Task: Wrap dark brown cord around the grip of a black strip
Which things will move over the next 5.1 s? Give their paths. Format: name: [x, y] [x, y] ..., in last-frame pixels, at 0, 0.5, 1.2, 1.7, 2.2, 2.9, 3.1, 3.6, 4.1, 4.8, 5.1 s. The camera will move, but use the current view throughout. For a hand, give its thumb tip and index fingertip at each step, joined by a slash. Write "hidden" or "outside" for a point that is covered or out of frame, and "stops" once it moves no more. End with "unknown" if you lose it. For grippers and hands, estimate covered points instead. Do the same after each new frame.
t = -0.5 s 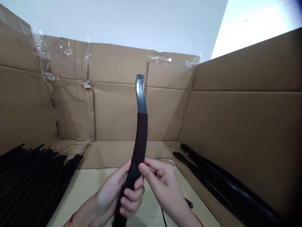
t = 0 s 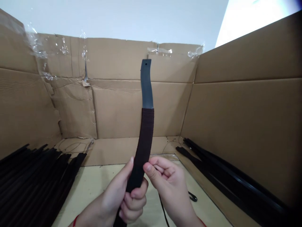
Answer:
curved black strip with cord-wrapped grip: [143, 156] [141, 152] [142, 152] [146, 154] [139, 153] [139, 153] [147, 152] [141, 152] [137, 155] [136, 155] [140, 157]
dark brown cord: [164, 211] [160, 201] [161, 209] [160, 205] [158, 206] [160, 208] [158, 203] [163, 210] [169, 212] [155, 206] [160, 215]
left hand: [136, 158]/[133, 194] [136, 155]/[143, 186] [140, 156]/[140, 175] [136, 155]/[143, 187] [140, 158]/[141, 176] [136, 151]/[138, 175] [138, 155]/[143, 182] [137, 154]/[142, 178] [135, 156]/[138, 183] [130, 154]/[137, 189] [136, 156]/[143, 184]
right hand: [142, 161]/[146, 172] [143, 159]/[140, 169] [140, 155]/[142, 171] [137, 163]/[135, 169] [141, 157]/[140, 171] [138, 157]/[134, 163] [138, 161]/[132, 157] [138, 159]/[134, 167] [139, 160]/[131, 158] [138, 159]/[133, 166] [131, 166]/[129, 169]

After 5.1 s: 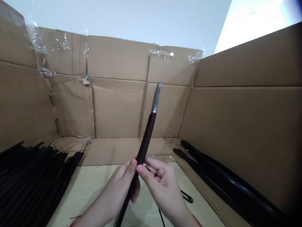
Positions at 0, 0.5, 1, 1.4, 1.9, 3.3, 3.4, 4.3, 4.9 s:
curved black strip with cord-wrapped grip: [141, 158] [134, 159] [138, 154] [137, 155] [136, 161] [128, 151] [128, 151] [135, 158] [130, 149]
dark brown cord: [161, 217] [158, 213] [162, 214] [165, 216] [159, 209] [156, 200] [155, 202] outside [135, 224]
black thread snips: [186, 196] [186, 196] [186, 196] [186, 196] [186, 196] [186, 196] [186, 196] [186, 196] [169, 185]
left hand: [137, 156]/[143, 185] [125, 152]/[145, 178] [133, 153]/[144, 155] [135, 155]/[143, 156] [121, 153]/[146, 149] [131, 150]/[137, 158] [130, 151]/[137, 157] [134, 156]/[143, 170] [129, 154]/[138, 164]
right hand: [133, 167]/[130, 170] [134, 166]/[130, 161] [135, 160]/[128, 161] [133, 162]/[126, 160] [132, 181]/[130, 172] [141, 160]/[140, 163] [140, 161]/[139, 163] [149, 159]/[147, 154] [168, 184]/[169, 192]

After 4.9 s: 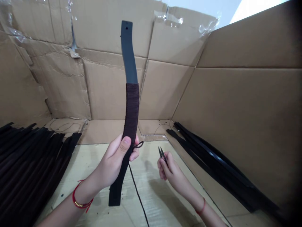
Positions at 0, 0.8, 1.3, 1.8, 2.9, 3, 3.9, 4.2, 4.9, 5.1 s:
curved black strip with cord-wrapped grip: [130, 129] [135, 132] [139, 132] [140, 133] [140, 134] [140, 134] [137, 132] [135, 135] stops
dark brown cord: [136, 189] [142, 198] [142, 196] [142, 195] [142, 196] [142, 196] [143, 197] [144, 202] stops
black thread snips: [164, 158] [150, 169] [152, 168] [156, 169] [158, 177] [159, 177] hidden [170, 168] [171, 163] [171, 163]
bare curved black strip: hidden hidden hidden hidden hidden hidden hidden [206, 167] [200, 162] [198, 162]
left hand: [130, 133]/[138, 142] [135, 143]/[143, 148] [136, 144]/[146, 149] [138, 146]/[145, 151] [138, 147]/[146, 151] [138, 148]/[146, 152] [138, 142]/[144, 147] [138, 139]/[141, 146] stops
right hand: [162, 158]/[162, 163] [141, 167]/[140, 173] [144, 166]/[141, 173] [146, 167]/[142, 174] [144, 170]/[140, 179] [145, 170]/[140, 178] [150, 172]/[153, 185] [166, 169]/[166, 167] [191, 160]/[193, 160] [188, 158]/[190, 160]

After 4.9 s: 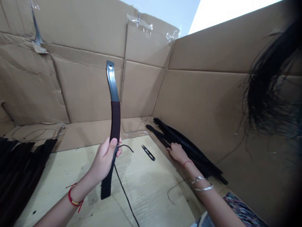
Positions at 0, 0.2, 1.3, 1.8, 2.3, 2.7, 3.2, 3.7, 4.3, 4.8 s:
curved black strip with cord-wrapped grip: [115, 132] [114, 132] [115, 135] [88, 118] [85, 114] [86, 112] [79, 112] stops
dark brown cord: [124, 190] [124, 190] [128, 205] [113, 177] stops
black thread snips: [149, 153] [149, 153] [149, 153] [149, 153] [144, 147] [122, 133] hidden [104, 130] [104, 137] [105, 138]
bare curved black strip: [172, 148] [171, 148] [123, 160] [120, 158] [115, 155] stops
left hand: [117, 136]/[121, 142] [117, 135]/[120, 141] [118, 139]/[121, 145] [92, 122]/[95, 127] [88, 119]/[96, 127] [87, 122]/[98, 129] [81, 121]/[95, 129] stops
right hand: [167, 148]/[169, 148] [165, 147]/[166, 148] [123, 142]/[124, 143] [119, 149]/[121, 148] [142, 140]/[143, 144] [127, 126]/[125, 135] [109, 149]/[117, 133] [107, 151]/[111, 138] [106, 158]/[105, 142] [106, 159]/[104, 144]

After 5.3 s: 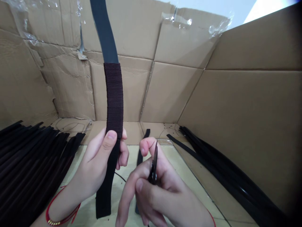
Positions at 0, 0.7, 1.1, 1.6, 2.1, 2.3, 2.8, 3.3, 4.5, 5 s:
curved black strip with cord-wrapped grip: [115, 118] [116, 118] [117, 119] [117, 119] [118, 119] [117, 119] [117, 119] [117, 121] [120, 129] [120, 129]
black thread snips: [154, 169] [152, 172] [153, 171] [153, 170] [140, 160] [137, 158] [137, 155] [136, 153] [137, 158] [137, 158]
left hand: [114, 128]/[126, 138] [117, 129]/[127, 137] [118, 129]/[126, 138] [117, 130]/[127, 139] [118, 131]/[127, 140] [118, 130]/[126, 138] [119, 131]/[128, 138] [118, 133]/[128, 144] [113, 131]/[134, 141] [113, 131]/[133, 141]
right hand: [130, 183]/[137, 162] [130, 186]/[135, 166] [131, 187]/[136, 163] [128, 184]/[136, 165] [135, 157]/[140, 149] [134, 154]/[140, 151] [133, 150]/[140, 149] [133, 148]/[144, 148] [133, 155]/[141, 154] [133, 156]/[141, 155]

